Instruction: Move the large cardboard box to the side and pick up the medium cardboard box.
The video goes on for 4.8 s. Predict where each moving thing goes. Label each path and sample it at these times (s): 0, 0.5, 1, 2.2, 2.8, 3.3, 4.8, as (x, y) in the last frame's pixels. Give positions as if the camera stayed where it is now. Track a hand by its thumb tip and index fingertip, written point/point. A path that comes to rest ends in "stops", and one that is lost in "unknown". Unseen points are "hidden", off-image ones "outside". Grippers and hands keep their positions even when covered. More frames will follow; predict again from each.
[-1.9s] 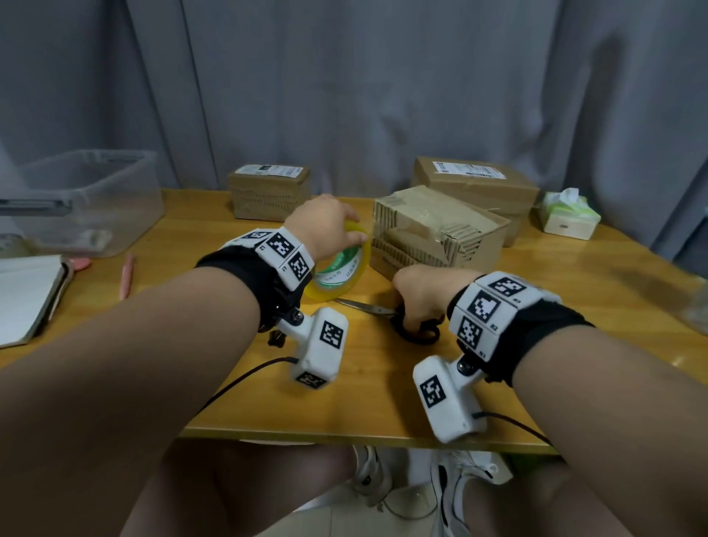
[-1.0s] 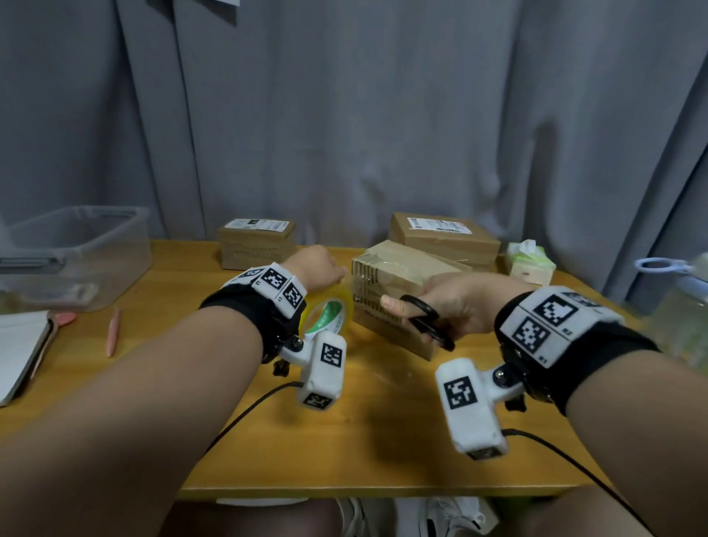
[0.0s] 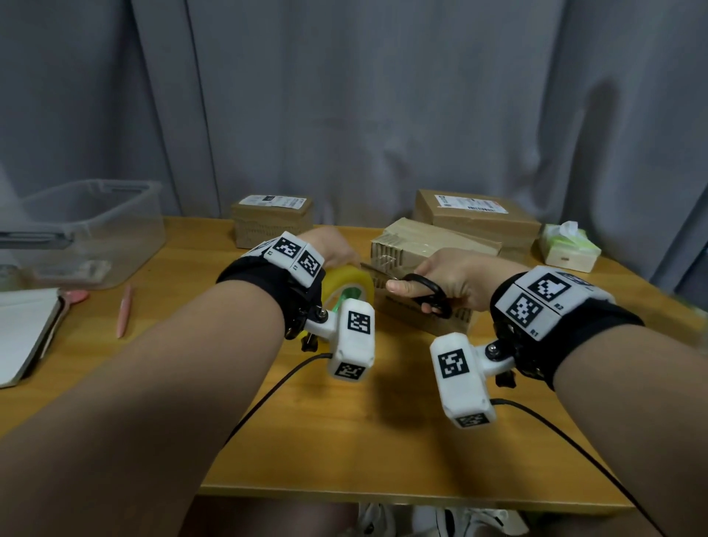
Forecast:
yellow packing tape roll: (347, 290) (320, 312) (324, 307) (318, 313) (336, 310) (329, 302) hidden
black-handled scissors: (407, 283) (416, 333) (412, 341) (417, 349) stops
left hand: (362, 259)/(346, 263) (339, 259)/(338, 264) (338, 258)/(340, 261) (331, 258)/(332, 252) (355, 245)/(351, 256) (352, 247)/(347, 236) (465, 251)/(453, 251)
right hand: (380, 288)/(410, 299) (397, 360)/(408, 338) (429, 341)/(420, 326) (335, 261)/(344, 266) (359, 244)/(368, 224) (366, 238)/(376, 253) (469, 237)/(477, 230)

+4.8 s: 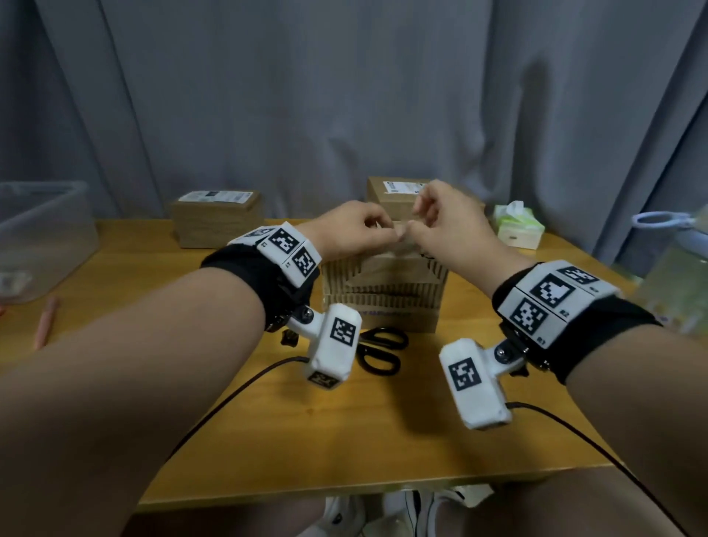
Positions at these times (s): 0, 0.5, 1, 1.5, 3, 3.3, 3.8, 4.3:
black-handled scissors: (371, 345) (371, 345) (374, 346) (399, 311) (429, 247) (448, 308) (411, 326) (411, 326)
medium cardboard box with striped print: (385, 283) (385, 283) (370, 264) (370, 263) (368, 275) stops
left hand: (402, 235)/(393, 236) (387, 234)/(379, 235) (365, 211)/(361, 222) (366, 230)/(370, 217) (360, 224)/(352, 229) (375, 238)/(370, 240) (402, 245)/(401, 232) (412, 223)/(408, 217)
right hand: (406, 221)/(412, 213) (400, 236)/(405, 228) (388, 338)/(393, 335) (409, 317)/(380, 298) (406, 248)/(431, 254) (439, 314)/(443, 313) (422, 220)/(408, 248) (426, 239)/(415, 231)

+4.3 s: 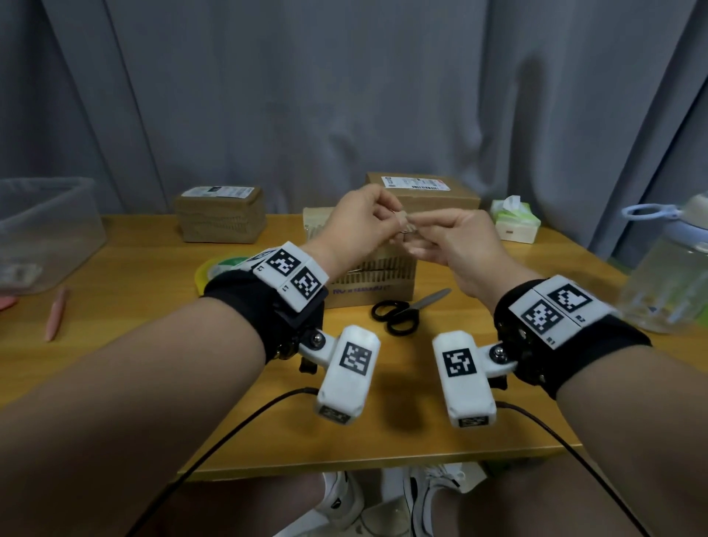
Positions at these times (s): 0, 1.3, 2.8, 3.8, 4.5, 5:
yellow packing tape roll: (219, 273) (219, 273) (219, 273) (219, 273) (243, 192) (254, 212)
medium cardboard box with striped print: (365, 266) (344, 254) (337, 269) (342, 272) (340, 266) (340, 266)
left hand: (405, 214)/(401, 209) (339, 259)/(344, 224) (312, 211)/(312, 219) (267, 224)/(266, 233) (231, 164)/(219, 193) (259, 170)/(248, 205)
right hand: (419, 229)/(408, 222) (371, 215)/(360, 203) (340, 219)/(334, 217) (312, 221)/(348, 216) (304, 136)/(302, 182) (297, 176)/(306, 188)

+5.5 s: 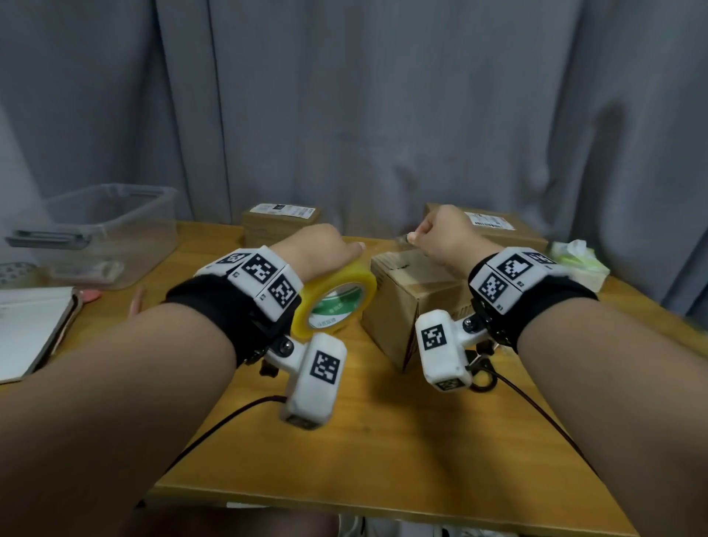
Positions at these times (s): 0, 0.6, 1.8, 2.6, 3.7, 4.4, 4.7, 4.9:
yellow packing tape roll: (334, 299) (349, 295) (308, 323) (324, 319) (361, 322) (353, 323) (348, 319) (346, 321)
black-handled scissors: (481, 373) (481, 373) (481, 373) hidden (466, 372) (450, 265) (396, 238) (385, 233)
left hand: (363, 240)/(335, 263) (378, 255)/(350, 246) (346, 301)/(344, 284) (360, 293)/(352, 269) (391, 290)/(378, 274) (386, 290)/(372, 274) (381, 285)/(367, 273) (380, 286)/(369, 274)
right hand: (409, 231)/(414, 241) (419, 243)/(427, 228) (389, 262)/(393, 244) (384, 277)/(392, 254) (457, 353)/(471, 362) (435, 284)/(441, 258) (393, 246)/(412, 239) (375, 254)/(403, 231)

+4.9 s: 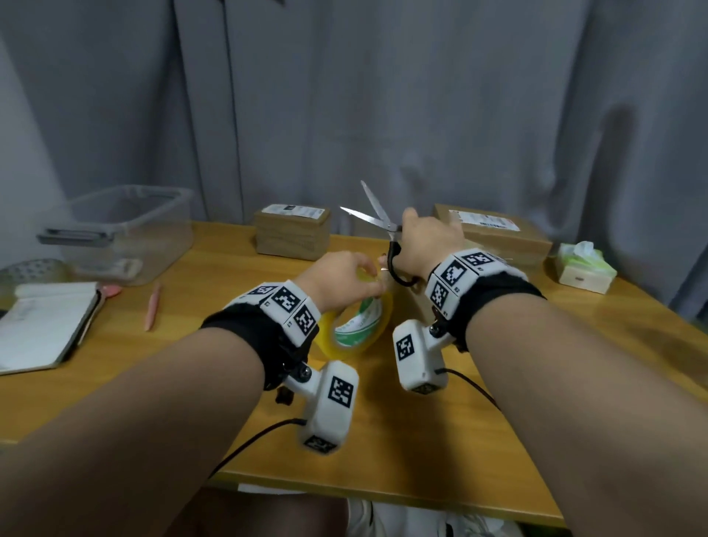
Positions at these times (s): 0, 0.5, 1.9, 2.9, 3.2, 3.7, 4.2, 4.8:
yellow packing tape roll: (354, 317) (337, 320) (345, 318) (342, 307) (329, 321) (325, 294) (323, 296) (339, 300)
black-handled scissors: (392, 233) (390, 242) (426, 316) (419, 310) (417, 349) (394, 347) stops
medium cardboard box with striped print: (412, 299) (412, 299) (412, 299) (412, 299) (412, 299) (415, 280) (418, 277) (431, 290)
left hand: (386, 284)/(376, 272) (370, 284)/(356, 283) (378, 275)/(366, 287) (367, 277)/(359, 282) (355, 273)/(356, 276) (341, 244)/(340, 249) (337, 244)/(337, 249) (361, 247)/(360, 251)
right hand: (382, 252)/(410, 230) (386, 257)/(407, 237) (380, 294)/(415, 333) (396, 314)/(429, 328) (415, 376)/(433, 356) (378, 228)/(395, 236) (388, 279)/(392, 242) (405, 287)/(408, 246)

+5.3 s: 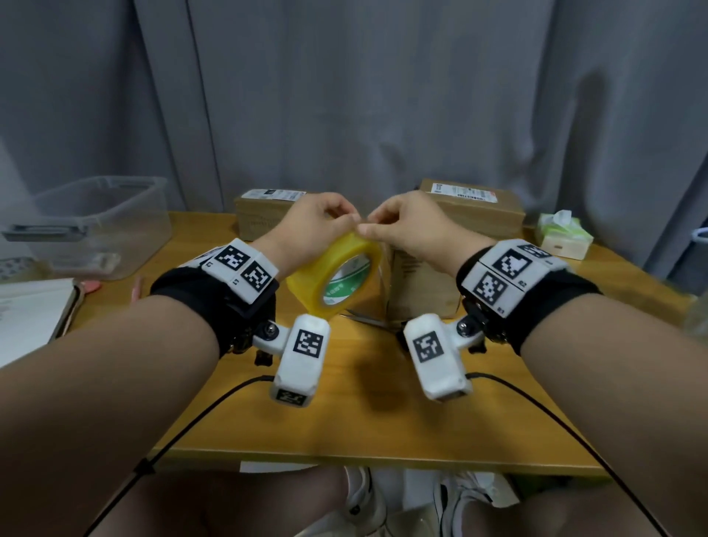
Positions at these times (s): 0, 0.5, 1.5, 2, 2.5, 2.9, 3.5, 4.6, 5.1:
yellow packing tape roll: (335, 273) (338, 232) (349, 266) (356, 280) (352, 285) (336, 277) (326, 271) (323, 277) (327, 276)
medium cardboard box with striped print: (420, 279) (420, 279) (423, 265) (424, 265) (417, 264) (383, 248) stops
left hand: (357, 215)/(359, 217) (341, 178)/(341, 205) (384, 229)/(348, 238) (391, 238)/(355, 249) (387, 239)/(348, 255) (366, 229)/(337, 246) (343, 257)/(343, 230) (351, 260)/(351, 239) (354, 259)/(353, 240)
right hand: (354, 225)/(365, 227) (378, 190)/(389, 214) (438, 223)/(445, 230) (421, 214)/(432, 193) (403, 230)/(406, 229) (386, 214)/(378, 212) (366, 226)/(376, 222) (366, 229)/(383, 217) (389, 240)/(390, 217)

